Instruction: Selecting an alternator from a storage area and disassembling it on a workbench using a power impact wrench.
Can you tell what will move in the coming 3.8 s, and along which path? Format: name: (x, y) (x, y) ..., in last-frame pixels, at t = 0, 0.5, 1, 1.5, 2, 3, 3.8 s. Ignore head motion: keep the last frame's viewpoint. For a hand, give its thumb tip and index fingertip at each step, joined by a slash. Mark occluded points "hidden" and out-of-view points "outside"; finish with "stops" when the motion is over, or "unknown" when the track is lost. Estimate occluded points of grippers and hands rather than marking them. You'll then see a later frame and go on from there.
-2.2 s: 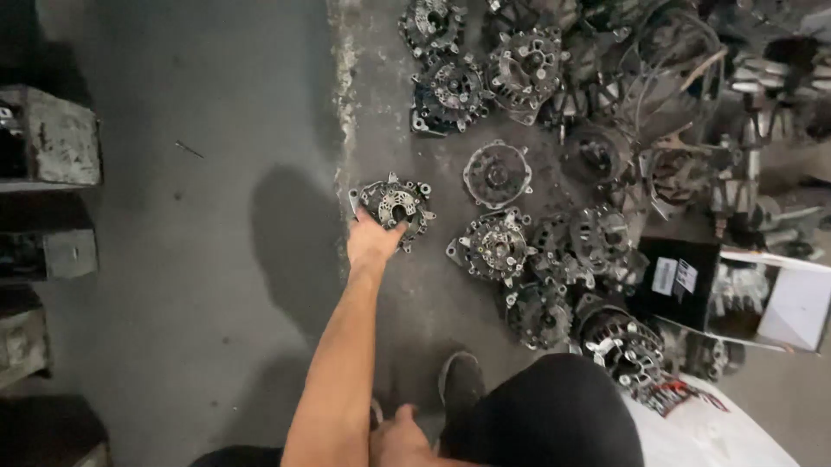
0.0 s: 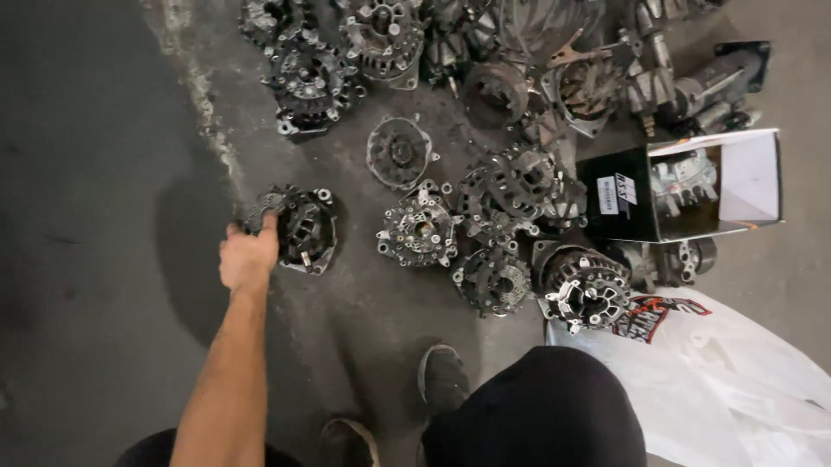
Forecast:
dark alternator housing with rectifier: (293, 228) (324, 224) stops
silver alternator housing with copper stator: (587, 291) (587, 291) (587, 291) (596, 271) (594, 269) (469, 296) (299, 342)
left hand: (271, 215)/(239, 232) (452, 275)/(444, 266) (477, 320)/(477, 301) (351, 381)/(344, 341) (329, 359)/(320, 312) (406, 311)/(414, 315) (288, 334)/(280, 338)

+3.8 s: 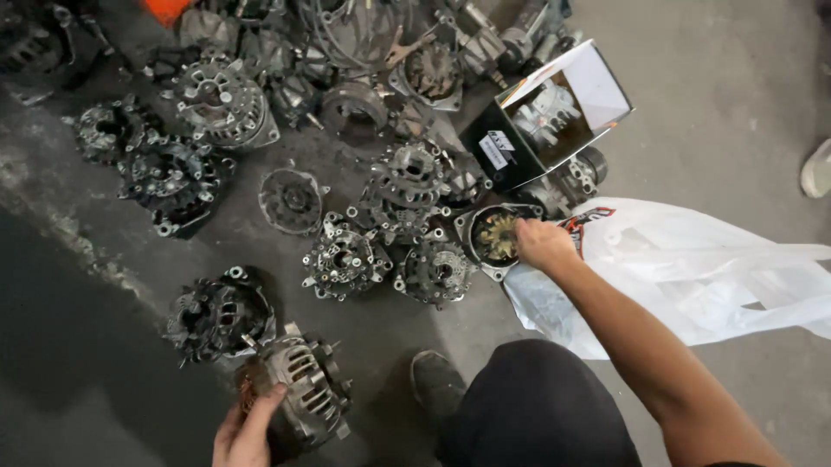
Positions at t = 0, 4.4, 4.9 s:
right hand: (523, 238)/(529, 233) (437, 133)/(464, 123) (440, 135)/(463, 130)

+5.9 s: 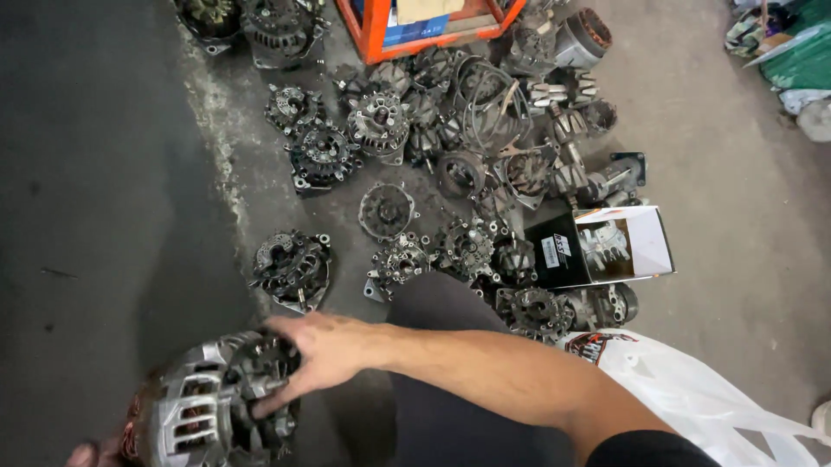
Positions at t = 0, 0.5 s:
silver alternator housing with copper stator: (210, 402) (217, 328)
left hand: (185, 395)/(184, 381) (174, 380)/(176, 369)
right hand: (270, 412)/(264, 348) (253, 322)/(269, 305)

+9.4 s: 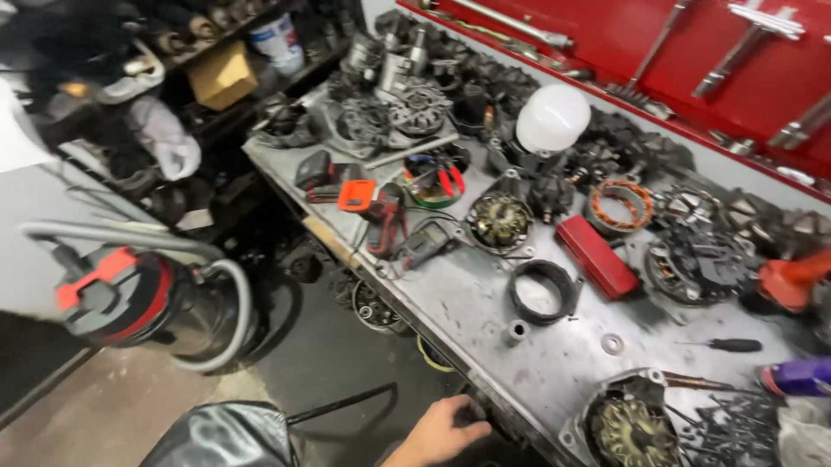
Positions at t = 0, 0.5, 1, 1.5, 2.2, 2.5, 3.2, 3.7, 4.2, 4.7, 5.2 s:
black battery pack: (313, 170) (313, 170) (313, 170) (314, 177) (327, 175) (339, 142) (556, 305) (470, 292) (451, 317) (447, 337) (446, 316)
left hand: (481, 427)/(477, 418) (309, 226)/(301, 224) (314, 176)/(264, 163) (319, 173)/(262, 173) (315, 170)/(261, 173) (318, 176)/(264, 175) (322, 241)/(317, 240) (418, 235)/(452, 254) (438, 251)/(473, 265) (442, 273)/(471, 285) (423, 258)/(451, 267)

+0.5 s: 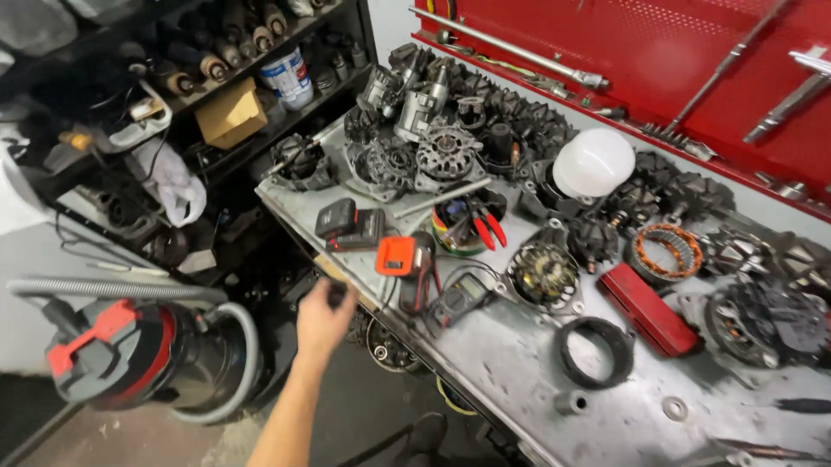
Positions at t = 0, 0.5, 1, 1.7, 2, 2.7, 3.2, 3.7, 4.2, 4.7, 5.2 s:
black battery pack: (336, 218) (336, 218) (345, 222) (358, 218) (375, 187) (612, 368) (532, 367) (510, 394) (507, 418) (504, 392) (515, 427)
left hand: (355, 293)/(344, 289) (353, 229)/(298, 212) (359, 226)/(295, 223) (355, 222)/(294, 222) (358, 229)/(297, 224) (367, 308)/(362, 306) (482, 310)/(521, 333) (511, 334)/(547, 347) (516, 361)/(545, 371) (490, 339)/(519, 346) (393, 271)/(437, 295)

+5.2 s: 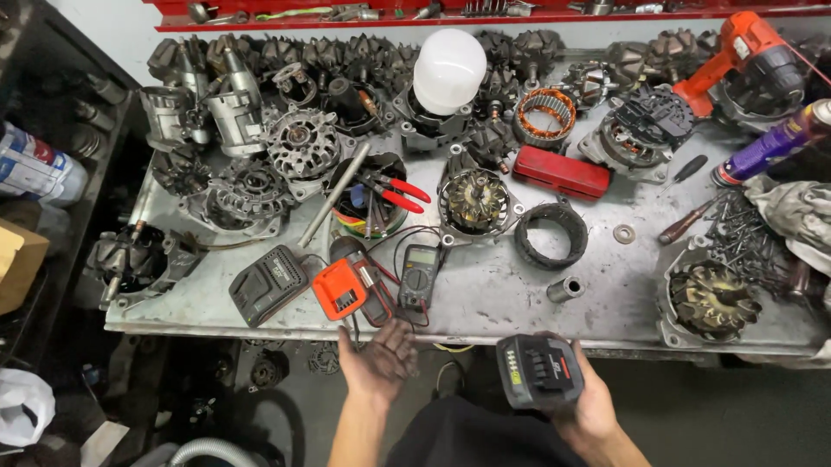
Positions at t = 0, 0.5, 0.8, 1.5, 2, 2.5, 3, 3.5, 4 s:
black battery pack: (539, 371) (546, 386) (551, 382) (518, 381) (526, 393) (525, 393) (525, 396) (521, 384) (522, 428)
red and black impact wrench: (353, 284) (353, 278) (356, 280) (368, 329) (407, 322) (413, 330) (414, 327) (413, 312) (431, 319)
left hand: (338, 330)/(397, 319) (350, 268)/(365, 264) (350, 274)/(356, 267) (415, 364)/(411, 342) (447, 366)/(453, 338) (455, 372)/(457, 354) (460, 366)/(464, 357) (461, 347)/(465, 324) (465, 347)/(468, 352)
right hand: (578, 344)/(538, 337) (587, 362)/(551, 353) (595, 363)/(557, 351) (554, 355)/(534, 338) (544, 358)/(523, 348) (547, 359)/(528, 348) (533, 366)/(521, 351) (528, 355)/(519, 331) (544, 464)/(529, 371)

